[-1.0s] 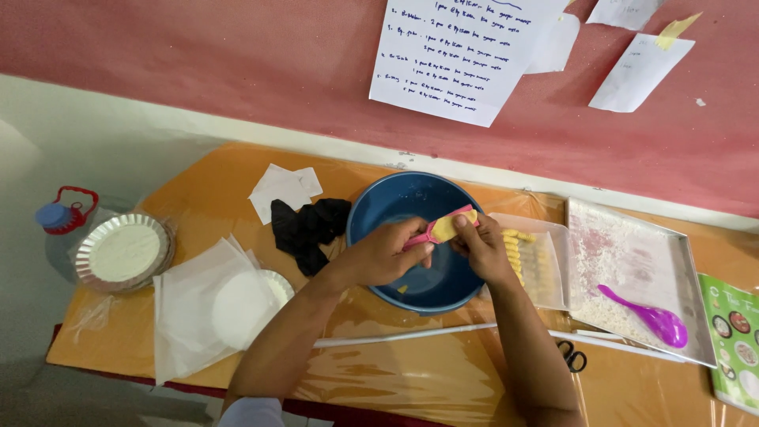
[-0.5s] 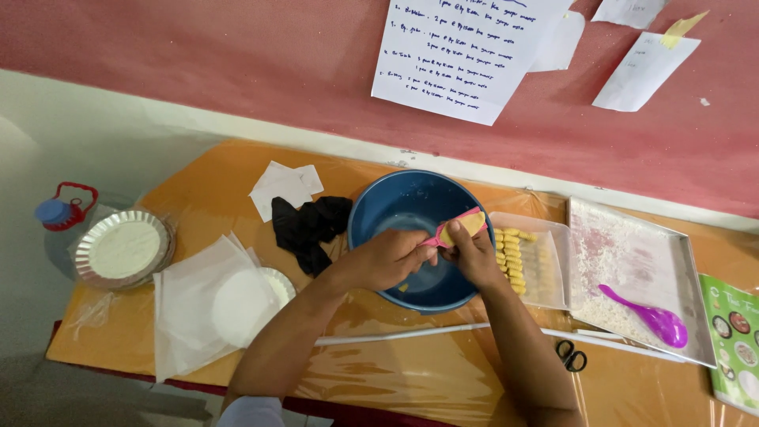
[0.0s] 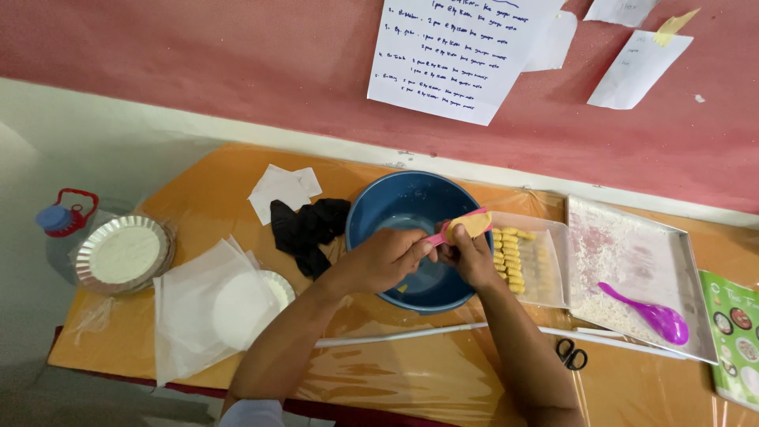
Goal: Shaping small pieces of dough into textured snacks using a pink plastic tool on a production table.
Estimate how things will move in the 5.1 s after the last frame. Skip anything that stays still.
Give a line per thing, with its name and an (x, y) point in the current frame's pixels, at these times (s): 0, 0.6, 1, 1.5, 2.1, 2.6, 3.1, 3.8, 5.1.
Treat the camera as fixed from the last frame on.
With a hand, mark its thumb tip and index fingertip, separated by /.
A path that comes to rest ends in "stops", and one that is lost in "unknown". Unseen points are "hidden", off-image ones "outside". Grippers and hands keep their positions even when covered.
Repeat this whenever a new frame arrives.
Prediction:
pink plastic shaping paddle: (454, 230) (456, 229) (460, 231) (454, 206) (458, 212) (458, 217) (454, 216) (456, 215) (452, 220)
small yellow dough piece: (470, 225) (471, 225) (474, 227) (465, 203) (468, 210) (467, 215) stops
left hand: (432, 237)/(427, 264) (433, 235)/(424, 266) (435, 239)/(428, 267) (431, 226)/(437, 244) (433, 233)/(434, 250) (434, 234)/(434, 247) (430, 235)/(433, 241) (430, 234)/(433, 244) (422, 237)/(419, 247)
right hand: (459, 222)/(445, 248) (461, 227)/(449, 255) (445, 222)/(448, 256) (495, 214)/(478, 203) (450, 218)/(512, 192) (491, 210)/(523, 189) (494, 217)/(523, 192) (446, 226)/(498, 183) (445, 227)/(511, 167)

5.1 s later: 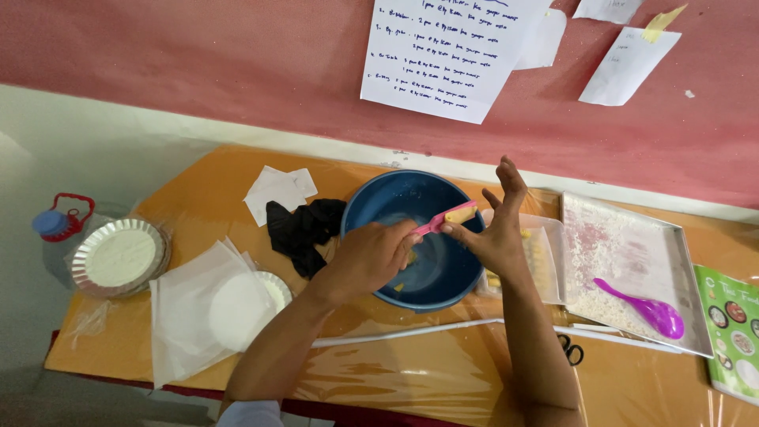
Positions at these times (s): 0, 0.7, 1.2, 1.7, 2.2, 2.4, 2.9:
pink plastic shaping paddle: (446, 218) (445, 222) (439, 219) (435, 215) (435, 211) (437, 213) (423, 200)
small yellow dough piece: (460, 215) (463, 219) (462, 212) (464, 205) (462, 202) (470, 201) (577, 170)
left hand: (417, 236)/(414, 246) (412, 237)/(414, 240) (406, 236)/(411, 232) (405, 230)/(410, 236) (407, 226)/(408, 236) (408, 229)/(411, 241) (387, 218)/(389, 238)
right hand: (440, 226)/(504, 164) (433, 232)/(491, 167) (449, 227)/(505, 163) (461, 213)/(471, 205) (451, 213)/(466, 198) (464, 210)/(471, 200) (574, 177)/(578, 171)

